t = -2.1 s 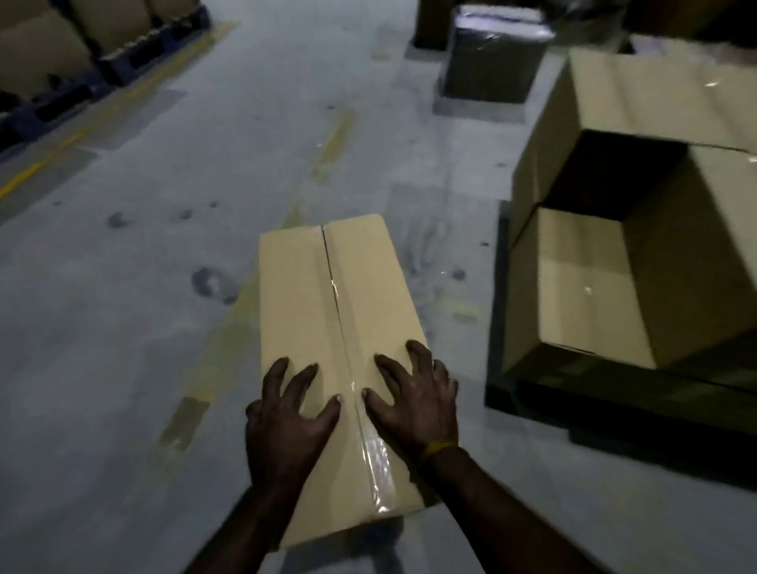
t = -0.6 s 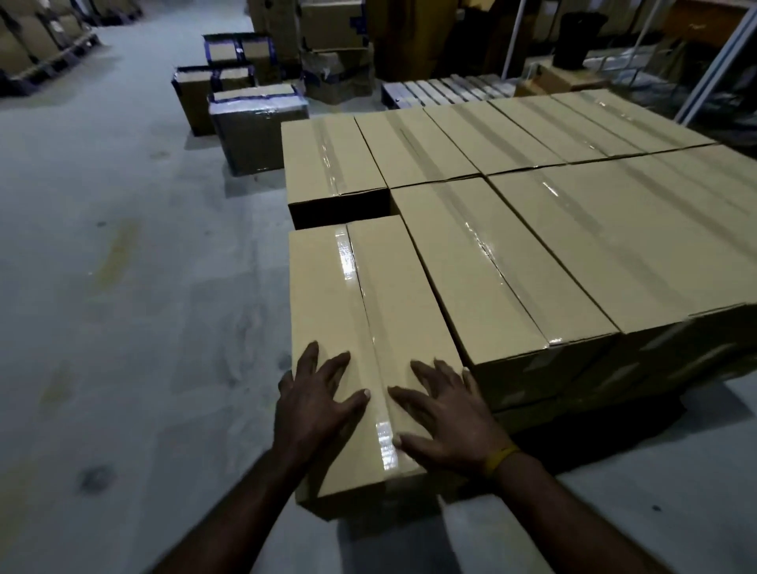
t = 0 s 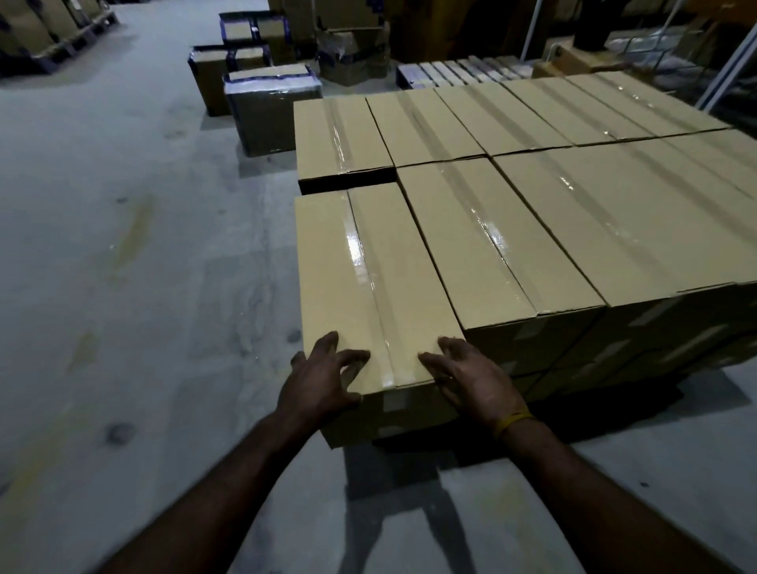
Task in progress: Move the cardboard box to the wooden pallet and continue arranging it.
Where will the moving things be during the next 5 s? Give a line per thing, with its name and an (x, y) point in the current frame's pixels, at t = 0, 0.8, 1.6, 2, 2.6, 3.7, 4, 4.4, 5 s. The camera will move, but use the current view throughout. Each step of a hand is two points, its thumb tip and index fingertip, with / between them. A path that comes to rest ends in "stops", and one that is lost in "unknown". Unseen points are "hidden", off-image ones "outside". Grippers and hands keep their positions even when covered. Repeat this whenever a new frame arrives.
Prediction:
taped brown cardboard box: (373, 290) (364, 253) (361, 249) (360, 245) (361, 234) (344, 253) (315, 246) (325, 246) (338, 244)
taped brown cardboard box: (341, 137) (341, 137) (341, 137) (341, 137) (341, 137) (341, 137) (317, 140) (337, 149) (355, 151)
left hand: (361, 398)/(363, 346) (355, 351)/(359, 309) (369, 358)/(374, 321) (382, 362)/(386, 331) (368, 331)/(378, 305) (289, 247)/(318, 232) (256, 227)/(282, 220) (271, 197)/(296, 190) (298, 189)/(315, 180)
right hand: (441, 383)/(419, 350) (448, 337)/(427, 309) (435, 354)/(425, 307) (437, 359)/(426, 312) (397, 323)/(411, 295) (295, 253)/(329, 239) (268, 252)/(302, 241) (284, 240)/(314, 222) (297, 226)/(322, 203)

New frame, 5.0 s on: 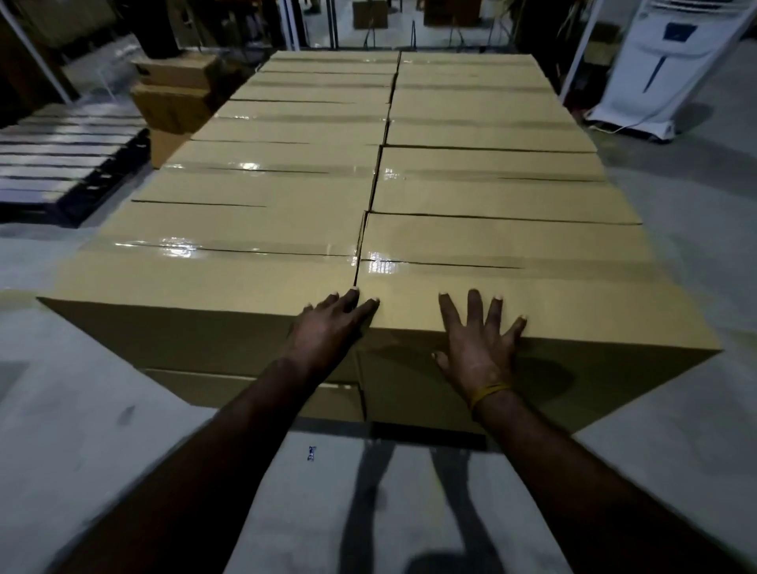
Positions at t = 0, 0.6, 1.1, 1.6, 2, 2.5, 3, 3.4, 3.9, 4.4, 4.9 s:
taped brown cardboard box: (520, 290) (518, 291) (520, 288) (516, 290) (489, 293) stops
taped brown cardboard box: (219, 266) (218, 263) (218, 264) (232, 266) (257, 265) (271, 263) (274, 255) (266, 247) stops
left hand: (352, 330)/(371, 292) (349, 321)/(372, 284) (356, 323)/(368, 284) (308, 330)/(312, 284) (161, 318)/(172, 288) (165, 309)/(178, 286) (169, 321)/(168, 286) (246, 403)/(249, 365) (289, 423)/(285, 384) (295, 416)/(287, 379) (298, 424)/(301, 383)
right hand: (437, 348)/(448, 287) (437, 339)/(448, 281) (433, 343)/(449, 282) (336, 337)/(335, 284) (346, 331)/(331, 291) (347, 325)/(341, 295) (313, 352)/(308, 310) (292, 426)/(294, 382) (314, 429)/(320, 388) (319, 427)/(323, 384) (346, 430)/(343, 387)

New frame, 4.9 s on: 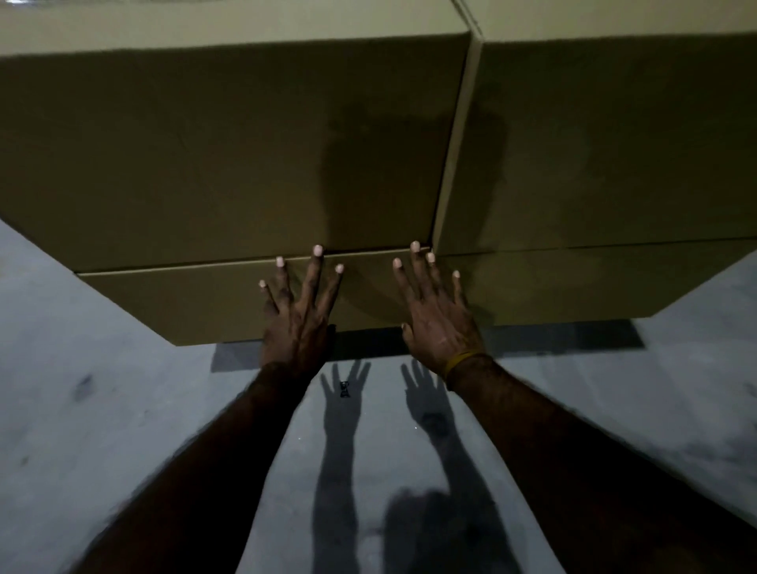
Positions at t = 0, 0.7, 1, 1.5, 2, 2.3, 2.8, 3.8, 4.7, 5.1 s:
taped brown cardboard box: (615, 118) (616, 130) (616, 126) (618, 125) (690, 10) stops
taped brown cardboard box: (237, 130) (253, 132) (253, 127) (259, 121) (200, 53) stops
left hand: (341, 329)/(340, 264) (407, 308)/(433, 252) (405, 297)/(435, 248) (406, 290)/(436, 245) (422, 303)/(442, 245) (430, 270)/(442, 186) unknown
right hand: (413, 323)/(406, 257) (465, 295)/(459, 244) (459, 290)/(459, 240) (459, 284)/(458, 236) (478, 289)/(458, 229) (513, 279)/(496, 180) unknown

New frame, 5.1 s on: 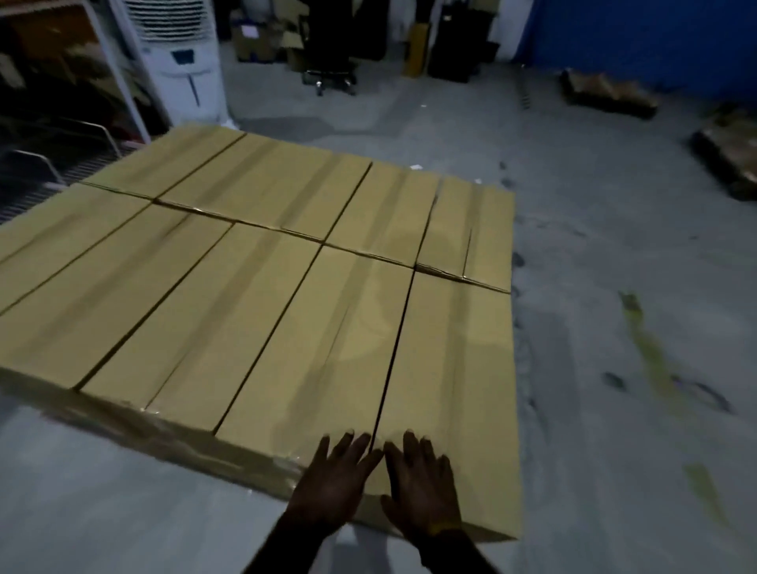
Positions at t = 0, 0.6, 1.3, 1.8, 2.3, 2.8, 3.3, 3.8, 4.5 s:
left hand: (351, 521)/(377, 471) (351, 503)/(366, 467) (342, 501)/(360, 461) (215, 477)/(236, 435) (108, 415)/(141, 389) (46, 416)/(75, 382) (11, 405)/(35, 370) (6, 377)/(32, 355) outside
right hand: (379, 547)/(391, 484) (375, 502)/(386, 450) (374, 496)/(380, 445) (264, 492)/(272, 444) (222, 450)/(222, 414) (111, 440)/(127, 401) (45, 407)/(57, 376) (61, 395)/(62, 374) outside

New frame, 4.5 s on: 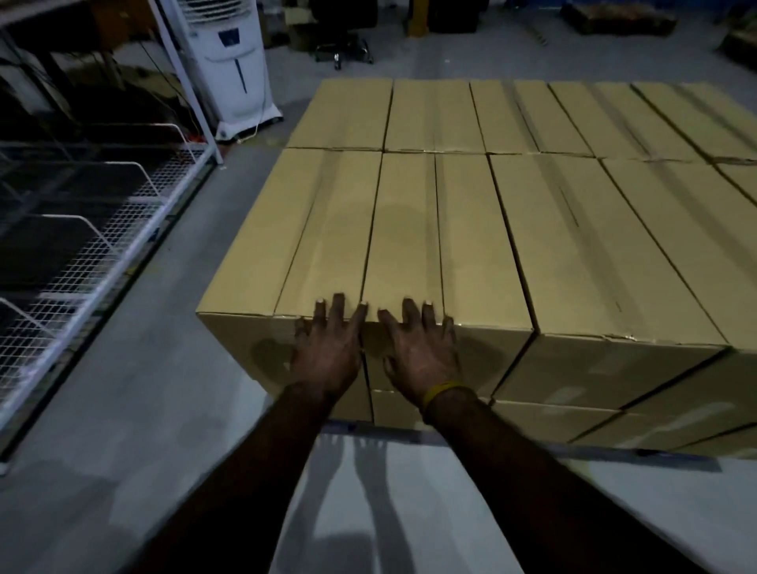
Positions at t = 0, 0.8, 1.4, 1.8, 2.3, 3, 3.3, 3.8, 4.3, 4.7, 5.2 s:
left hand: (357, 343)/(360, 295) outside outside outside outside outside outside outside outside/(744, 59) (723, 76)/(710, 77) (712, 86)/(702, 84)

